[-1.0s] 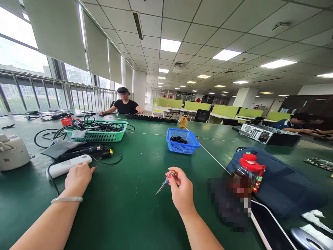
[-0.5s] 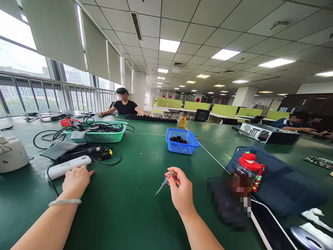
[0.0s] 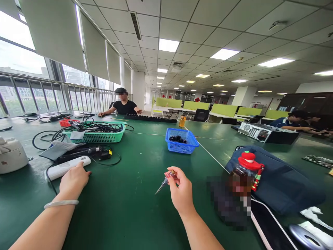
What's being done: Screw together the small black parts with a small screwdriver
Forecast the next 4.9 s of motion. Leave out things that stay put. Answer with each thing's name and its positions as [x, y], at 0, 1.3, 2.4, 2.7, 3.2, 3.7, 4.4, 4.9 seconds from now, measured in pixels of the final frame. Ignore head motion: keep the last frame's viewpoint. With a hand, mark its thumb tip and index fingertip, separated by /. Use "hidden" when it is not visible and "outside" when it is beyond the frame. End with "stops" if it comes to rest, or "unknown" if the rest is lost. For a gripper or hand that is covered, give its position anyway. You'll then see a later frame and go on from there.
small screwdriver: [164, 183] [171, 179] [166, 181] [156, 189] [158, 194] [138, 222] [154, 200] [171, 181]
left hand: [89, 169]/[83, 163] [159, 200]/[162, 189] [160, 197]/[165, 191] [159, 194]/[161, 199] [159, 195]/[159, 199] [155, 194]/[164, 190] [159, 198]/[162, 196] [160, 198]/[163, 190]
right hand: [169, 173]/[167, 170] [176, 172]/[174, 167] [166, 178]/[161, 173] [156, 190]/[149, 188] [152, 193]/[151, 200] [126, 238]/[139, 226] [146, 197]/[152, 207] [166, 173]/[166, 187]

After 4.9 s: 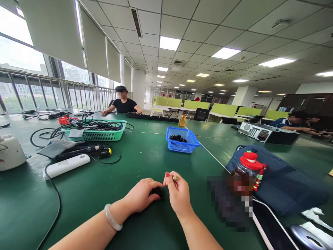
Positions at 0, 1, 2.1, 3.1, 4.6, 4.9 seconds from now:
small screwdriver: [171, 180] [167, 185] [155, 209] [159, 202] [171, 186] [171, 186]
left hand: [160, 197]/[162, 189] [160, 197]/[161, 192] [156, 198]/[163, 190] [160, 196]/[157, 196] [158, 197]/[161, 182] [158, 193]/[160, 177]
right hand: [166, 172]/[166, 187] [161, 179]/[160, 191] [145, 203]/[157, 211] [148, 193]/[160, 206] [165, 176]/[166, 191] [168, 176]/[167, 191]

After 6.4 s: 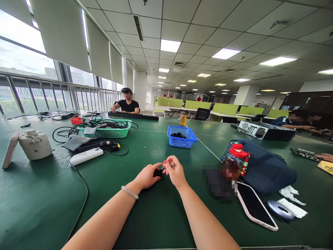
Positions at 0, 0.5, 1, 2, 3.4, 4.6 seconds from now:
small screwdriver: [168, 166] [168, 162] [168, 162] [168, 163] [166, 162] [175, 162]
left hand: [160, 179]/[163, 164] [160, 178]/[163, 170] [160, 177]/[164, 170] [161, 177]/[164, 170] [160, 175]/[163, 169] [156, 169]/[156, 165]
right hand: [165, 160]/[166, 162] [169, 160]/[167, 154] [168, 160]/[168, 154] [170, 160]/[168, 154] [167, 160]/[165, 155] [179, 156]/[178, 153]

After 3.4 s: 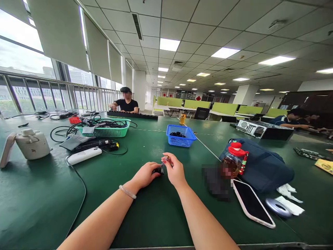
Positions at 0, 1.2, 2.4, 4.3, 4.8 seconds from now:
small screwdriver: [165, 161] [174, 161] [170, 164] hidden hidden
small black plastic housing: [158, 171] [157, 173] [143, 167] [95, 166] [95, 166]
left hand: [159, 174]/[162, 168] [155, 168]/[155, 164] [161, 175]/[165, 167] [117, 158]/[121, 156] [114, 160]/[119, 155]
right hand: [166, 159]/[164, 154] [178, 155]/[177, 152] [177, 155]/[178, 154] unknown

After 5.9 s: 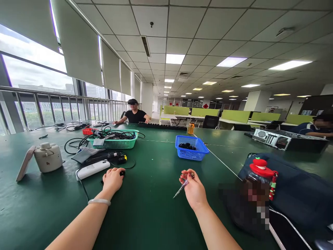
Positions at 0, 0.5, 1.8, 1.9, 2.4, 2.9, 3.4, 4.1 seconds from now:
small screwdriver: [183, 187] [177, 187] [175, 189] stops
small black plastic housing: [102, 181] hidden [112, 174] stops
small round black insert: [122, 173] [120, 173] [120, 174] [120, 174] [117, 172] [115, 170] [112, 167] hidden
left hand: [121, 175]/[125, 170] [120, 174]/[123, 170] [108, 178]/[115, 171] [107, 178]/[114, 170] [129, 175]/[130, 169] [121, 176]/[129, 172] [115, 167]/[115, 165] [108, 169]/[110, 163]
right hand: [188, 171]/[188, 172] [181, 173]/[181, 174] [178, 175]/[178, 175] stops

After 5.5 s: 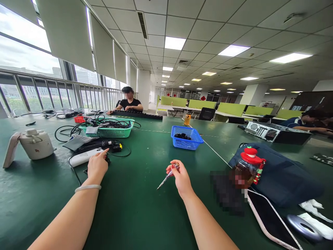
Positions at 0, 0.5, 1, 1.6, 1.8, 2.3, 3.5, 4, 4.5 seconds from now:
small screwdriver: [167, 177] [167, 178] [167, 178] [167, 178] [167, 178] [167, 179] [166, 179] [177, 168] [176, 174]
small black plastic housing: [108, 161] [108, 162] [109, 161] [108, 162] [107, 162] [107, 162] [111, 161] [165, 176] [162, 178]
left hand: [102, 160]/[107, 150] [107, 155]/[109, 154] [106, 161]/[112, 153] [109, 160]/[104, 150] [105, 165]/[96, 159] [99, 163]/[97, 154] [110, 161]/[109, 157] [161, 179]/[168, 175] [161, 184]/[167, 169]
right hand: [170, 165]/[171, 164] [170, 164]/[170, 164] [170, 164]/[170, 164] [170, 164]/[170, 164] [170, 165]/[170, 164] [170, 164]/[170, 164] [168, 164]/[169, 164] [180, 161]/[180, 158] [180, 164]/[177, 176]

